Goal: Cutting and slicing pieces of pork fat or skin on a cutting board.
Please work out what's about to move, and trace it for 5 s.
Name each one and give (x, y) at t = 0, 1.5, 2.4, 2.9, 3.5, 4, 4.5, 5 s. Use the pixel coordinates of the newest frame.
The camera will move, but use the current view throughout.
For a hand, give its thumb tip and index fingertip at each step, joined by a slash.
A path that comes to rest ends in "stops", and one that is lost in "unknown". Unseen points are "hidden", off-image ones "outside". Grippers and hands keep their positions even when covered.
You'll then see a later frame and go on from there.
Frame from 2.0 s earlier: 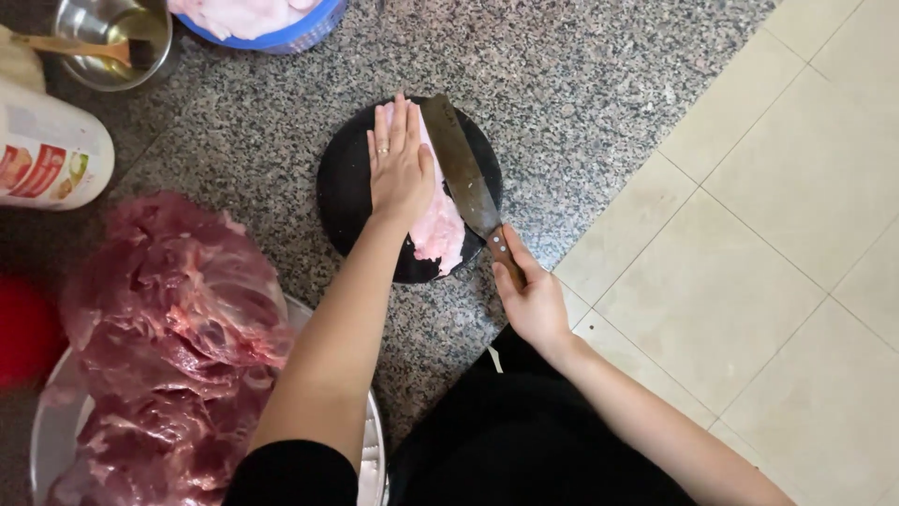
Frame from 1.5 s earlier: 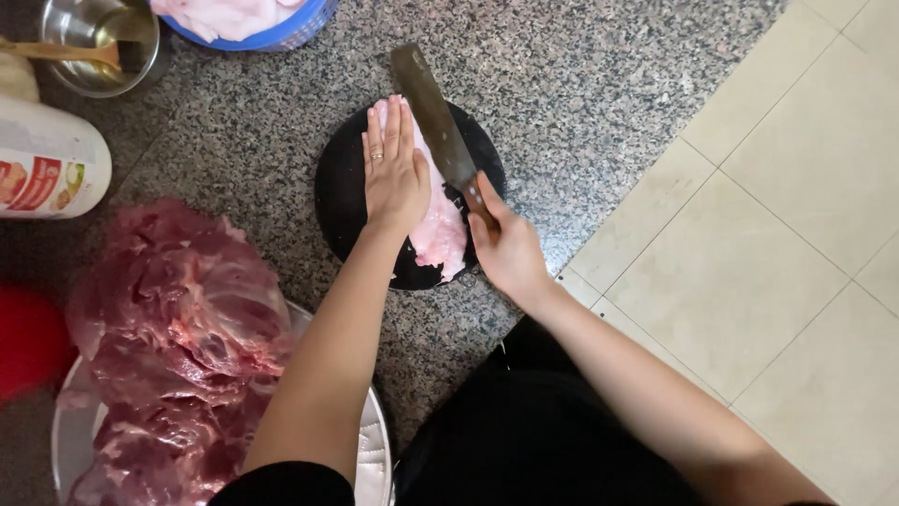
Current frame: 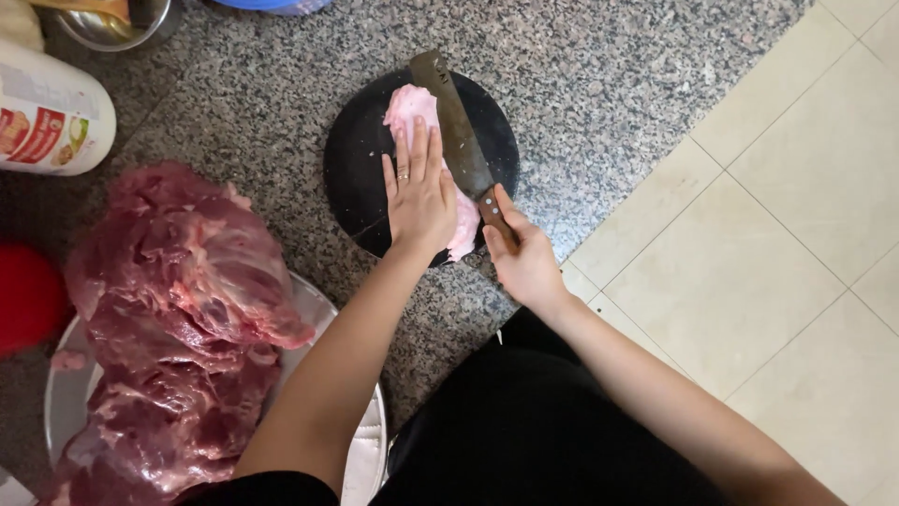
cleaver with wooden handle: (462, 145) (495, 244) (552, 239) (449, 189) (435, 216) (417, 151) (430, 194) (442, 237)
pale pink strip of pork fat: (433, 171) (433, 163) (431, 170) (407, 162) (398, 158) (394, 149) (407, 164) (409, 167)
left hand: (445, 172)/(436, 127) (432, 164)/(411, 118) (430, 229)/(422, 236) (407, 177)/(393, 132) (406, 173)/(390, 124) (408, 175)/(389, 126) (408, 169)/(383, 124) (404, 167)/(374, 124)
right hand: (490, 231)/(496, 192) (535, 335)/(532, 297) (588, 333)/(597, 290) (459, 287)/(480, 240) (450, 315)/(467, 270) (434, 246)/(449, 202) (452, 285)/(457, 246) (470, 323)/(473, 287)

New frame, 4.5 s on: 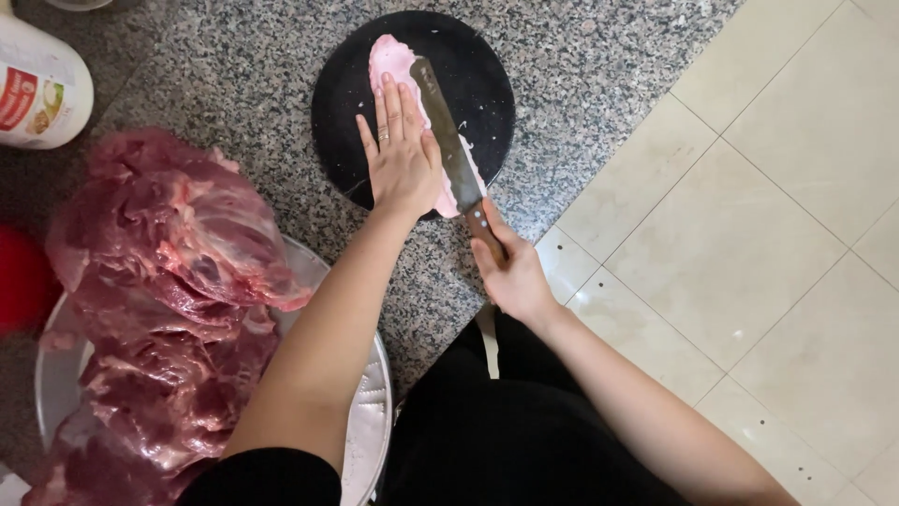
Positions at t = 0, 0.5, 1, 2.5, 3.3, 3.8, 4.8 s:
cleaver with wooden handle: (452, 155) (464, 200) (495, 234) (473, 121) (459, 129) (423, 65) (446, 133)
pale pink strip of pork fat: (424, 126) (427, 130) (431, 124) (439, 136) (441, 138) (435, 131) (443, 140)
left hand: (425, 132)/(398, 83) (421, 128)/(389, 83) (409, 119)/(372, 78) (409, 75)/(363, 59) (412, 85)/(380, 57) (415, 92)/(387, 63) (404, 82)/(375, 64)
right hand: (477, 249)/(481, 209) (497, 289)/(496, 252) (544, 315)/(537, 277) (514, 224)/(520, 175) (508, 221)/(503, 175) (475, 158)/(469, 106) (495, 223)/(490, 178)

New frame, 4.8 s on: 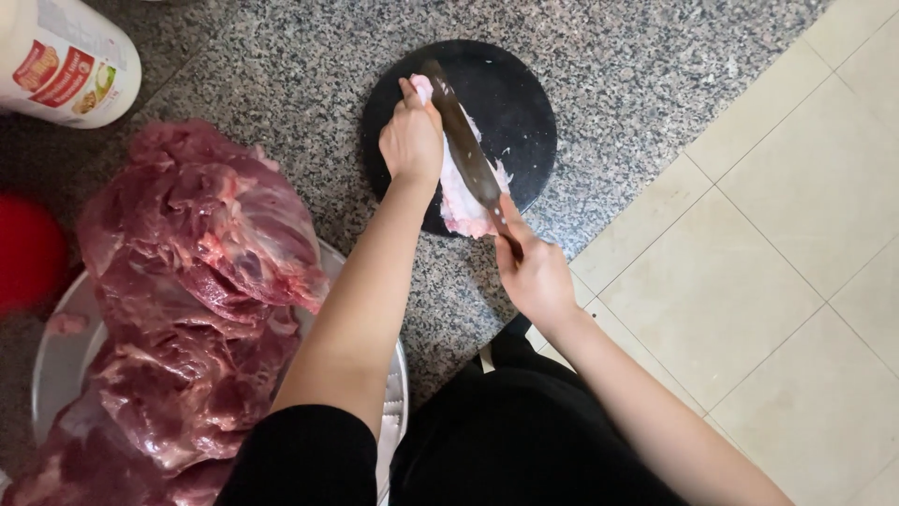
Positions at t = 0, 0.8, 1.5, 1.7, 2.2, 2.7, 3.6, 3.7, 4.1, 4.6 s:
cleaver with wooden handle: (469, 155) (481, 158) (428, 104) (421, 94) (463, 175) (527, 211) (465, 173) (457, 168) (434, 148) (424, 142)
pale pink strip of pork fat: (457, 162) (449, 156) (443, 150) (441, 152) (443, 159) (444, 149) (444, 154) (444, 154) (437, 151) (434, 151)
left hand: (425, 104)/(399, 83) (425, 117)/(391, 102) (422, 115)/(413, 119) (418, 117)/(407, 122) (410, 115)/(400, 129) (355, 134)/(348, 120) (432, 157)/(429, 145) (435, 158)/(430, 144) (428, 161)/(421, 143) (425, 160)/(416, 140)
right hand: (505, 244)/(506, 202) (521, 244)/(522, 197) (476, 189)/(473, 141) (469, 177)/(470, 130) (504, 253)/(505, 206) (585, 297)/(586, 249) (524, 248)/(508, 209) (517, 240)/(500, 203) (497, 216)/(480, 176) (491, 217)/(473, 177)

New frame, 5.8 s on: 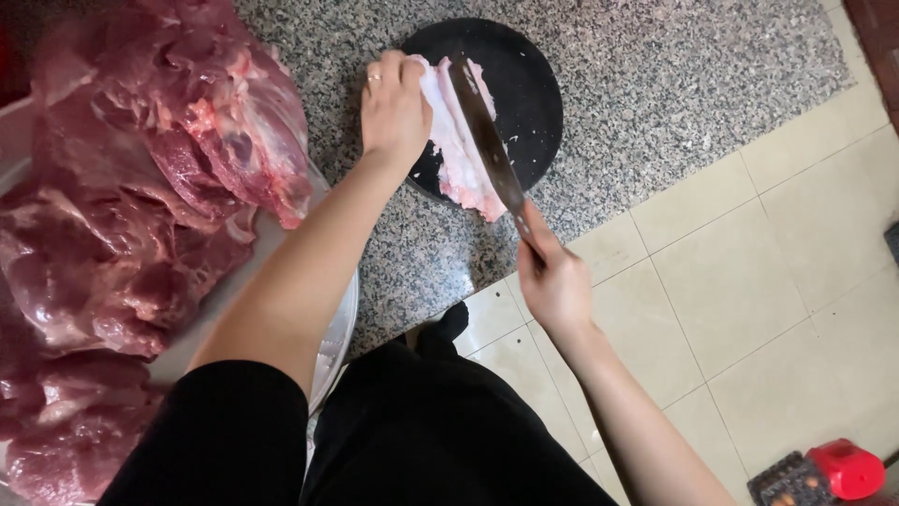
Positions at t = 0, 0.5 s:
cleaver with wooden handle: (492, 152) (469, 80)
left hand: (412, 101)/(415, 71) (430, 109)/(423, 83)
right hand: (528, 251)/(529, 212) (500, 164)/(505, 120)

